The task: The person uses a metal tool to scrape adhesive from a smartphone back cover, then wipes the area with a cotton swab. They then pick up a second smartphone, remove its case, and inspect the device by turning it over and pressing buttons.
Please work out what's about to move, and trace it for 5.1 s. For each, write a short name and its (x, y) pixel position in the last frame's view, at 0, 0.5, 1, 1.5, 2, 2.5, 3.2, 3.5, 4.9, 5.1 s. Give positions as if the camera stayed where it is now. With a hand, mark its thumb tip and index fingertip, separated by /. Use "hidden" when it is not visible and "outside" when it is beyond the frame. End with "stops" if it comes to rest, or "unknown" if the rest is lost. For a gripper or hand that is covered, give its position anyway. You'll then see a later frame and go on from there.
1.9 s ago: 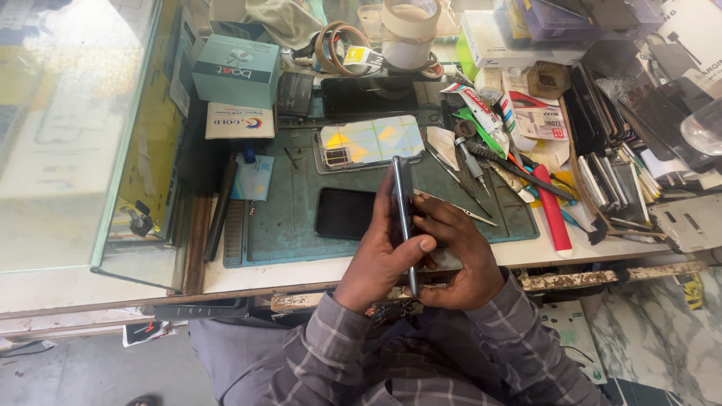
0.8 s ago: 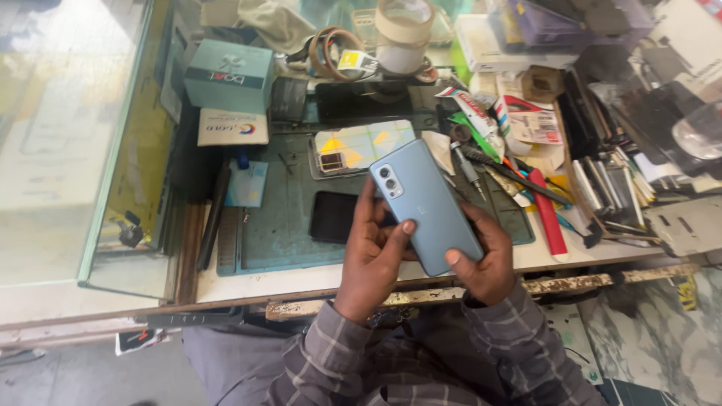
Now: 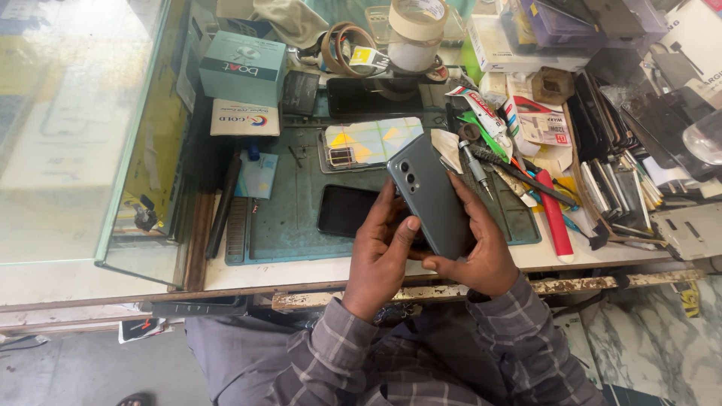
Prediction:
blue-grey OnePlus smartphone: (432, 197) (430, 202) (433, 206) (428, 212) (419, 235) (417, 239) (421, 240) (422, 243) (436, 240) (434, 232)
left hand: (415, 218)/(395, 173) (404, 216)/(381, 172) (403, 215)/(386, 170) (417, 222)/(392, 170) (396, 211)/(409, 182) (401, 212)/(420, 190) (403, 213)/(417, 186) (406, 215)/(422, 191) (416, 217)/(418, 186) (413, 218)/(409, 185)
right hand: (424, 264)/(448, 174) (447, 255)/(456, 181) (485, 237)/(460, 187) (472, 260)/(457, 197) (438, 251)/(470, 168) (434, 252)/(463, 176) (439, 251)/(458, 199) (442, 248)/(471, 177) (441, 269)/(500, 179) (423, 287)/(471, 196)

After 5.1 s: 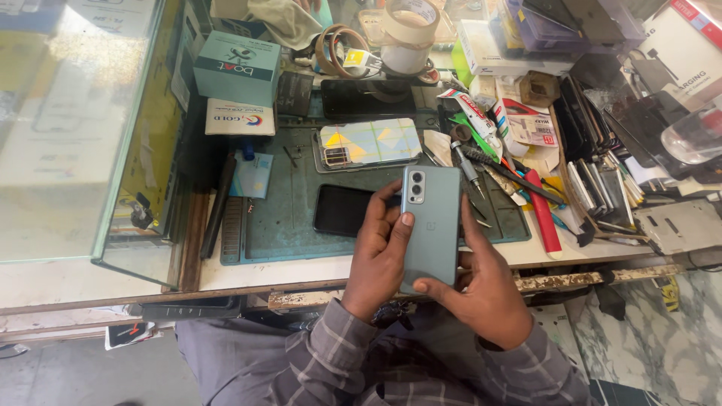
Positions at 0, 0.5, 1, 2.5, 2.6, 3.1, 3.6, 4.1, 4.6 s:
blue-grey OnePlus smartphone: (430, 229) (442, 229) (434, 235) (490, 220) (496, 203) (491, 205) (469, 385) (466, 382) (445, 257)
left hand: (410, 215)/(405, 184) (413, 223)/(416, 184) (412, 222)/(408, 188) (435, 232)/(438, 199) (438, 237)/(444, 213) (418, 238)/(423, 228) (400, 371)/(401, 356) (397, 403)/(394, 386) (397, 291)/(395, 272)
right hand: (420, 284)/(465, 194) (428, 275)/(472, 192) (443, 279)/(468, 206) (525, 256)/(466, 221) (506, 253)/(476, 200) (469, 250)/(515, 174) outside/(523, 345) outside/(520, 346) (433, 294)/(473, 235)

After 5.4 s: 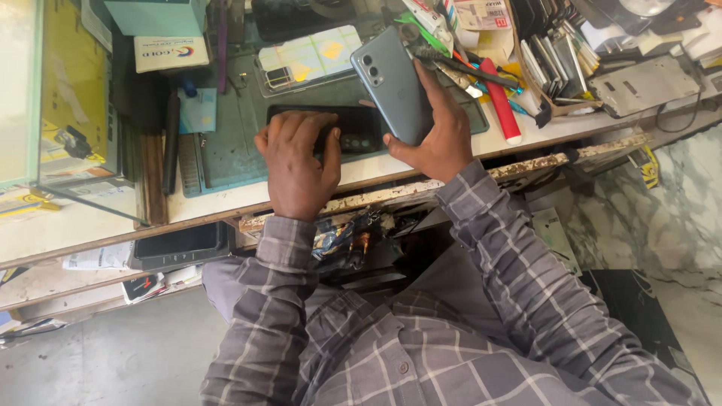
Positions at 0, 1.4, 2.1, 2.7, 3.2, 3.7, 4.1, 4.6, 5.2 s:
blue-grey OnePlus smartphone: (394, 87) (404, 93) (401, 104) (409, 108) (402, 109) stops
left hand: (335, 133)/(334, 120) (341, 135)/(341, 123) (350, 138)/(339, 114) (386, 125)/(351, 53) (386, 129)/(358, 63) (378, 127)/(357, 64) (377, 128)/(359, 69) (374, 130)/(362, 73) (369, 127)/(360, 67)
right hand: (391, 138)/(419, 60) (397, 144)/(424, 64) (396, 155)/(423, 71) (405, 159)/(420, 79) (408, 158)/(415, 82) (404, 158)/(414, 81) (406, 160)/(416, 79) (404, 159)/(416, 79) (398, 161)/(423, 76)

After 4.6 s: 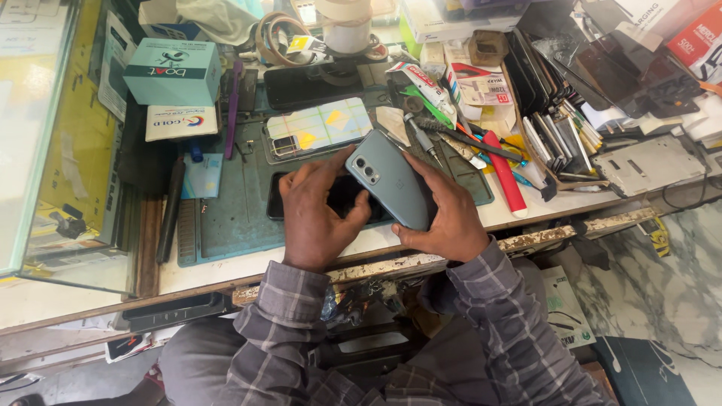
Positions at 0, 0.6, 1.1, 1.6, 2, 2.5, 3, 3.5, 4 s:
blue-grey OnePlus smartphone: (389, 180) (390, 178) (389, 179) (393, 178) (391, 177) (392, 177) (407, 164) stops
left hand: (364, 202)/(353, 149) (360, 198)/(351, 144) (367, 196)/(352, 144) (369, 195)/(354, 144) (368, 196)/(353, 145) (367, 196)/(353, 143) (374, 205)/(373, 160) (383, 213)/(383, 157) (387, 219)/(378, 154)
right hand: (395, 229)/(407, 152) (389, 229)/(414, 150) (389, 230)/(414, 147) (390, 229)/(416, 155) (390, 226)/(416, 156) (389, 225)/(414, 154) (393, 210)/(426, 140) (395, 208)/(437, 134) (397, 210)/(439, 132)

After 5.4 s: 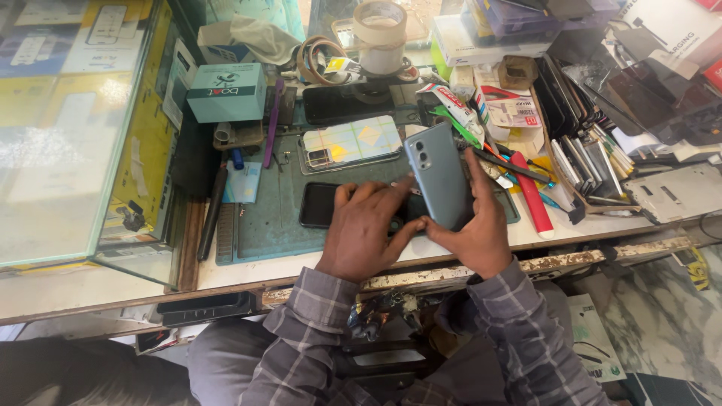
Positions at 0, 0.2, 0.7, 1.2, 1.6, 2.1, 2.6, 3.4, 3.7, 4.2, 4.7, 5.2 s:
blue-grey OnePlus smartphone: (439, 178) (433, 182) (428, 183) (431, 182) (430, 182) (430, 183) (428, 186) (433, 203) (433, 204) (433, 204) (491, 165) (494, 169)
left hand: (417, 226)/(410, 175) (414, 220)/(399, 172) (410, 216)/(394, 176) (409, 215)/(397, 173) (411, 217)/(397, 177) (409, 215)/(397, 179) (406, 213)/(399, 183) (407, 206)/(383, 188) (405, 210)/(392, 163) (401, 209)/(395, 169) (411, 214)/(397, 153) (413, 216)/(406, 162)
right hand: (423, 222)/(469, 148) (417, 225)/(461, 155) (415, 225)/(463, 155) (417, 226)/(460, 158) (420, 226)/(456, 164) (418, 225)/(455, 166) (419, 230)/(449, 167) (448, 243)/(432, 190) (444, 242)/(432, 189) (444, 243)/(435, 187) (519, 192)/(471, 161) (540, 162)/(478, 145)

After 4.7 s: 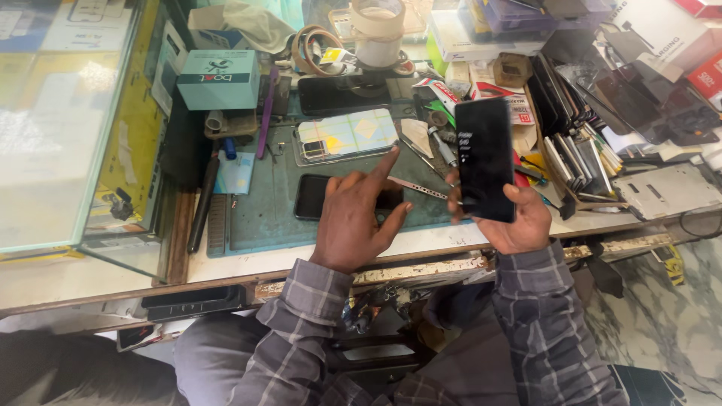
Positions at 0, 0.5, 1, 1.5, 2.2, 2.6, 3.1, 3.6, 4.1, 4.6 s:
blue-grey OnePlus smartphone: (485, 159) (487, 163) (491, 169) (496, 175) (500, 172) (504, 173) (504, 177) (495, 178) (485, 182) (474, 184)
left hand: (406, 208)/(393, 145) (408, 209)/(401, 155) (407, 208)/(404, 160) (407, 208)/(403, 159) (407, 206)/(405, 159) (407, 208)/(407, 165) (408, 207)/(408, 168) (459, 236)/(449, 186) (461, 248)/(451, 175) (463, 250)/(435, 151)
right hand: (513, 187)/(465, 155) (533, 157)/(472, 139) (541, 160)/(488, 133) (548, 160)/(489, 130) (555, 160)/(494, 131) (560, 162)/(498, 131) (557, 166)/(497, 131) (517, 170)/(497, 140) (506, 171)/(494, 157) (485, 173)/(486, 153)

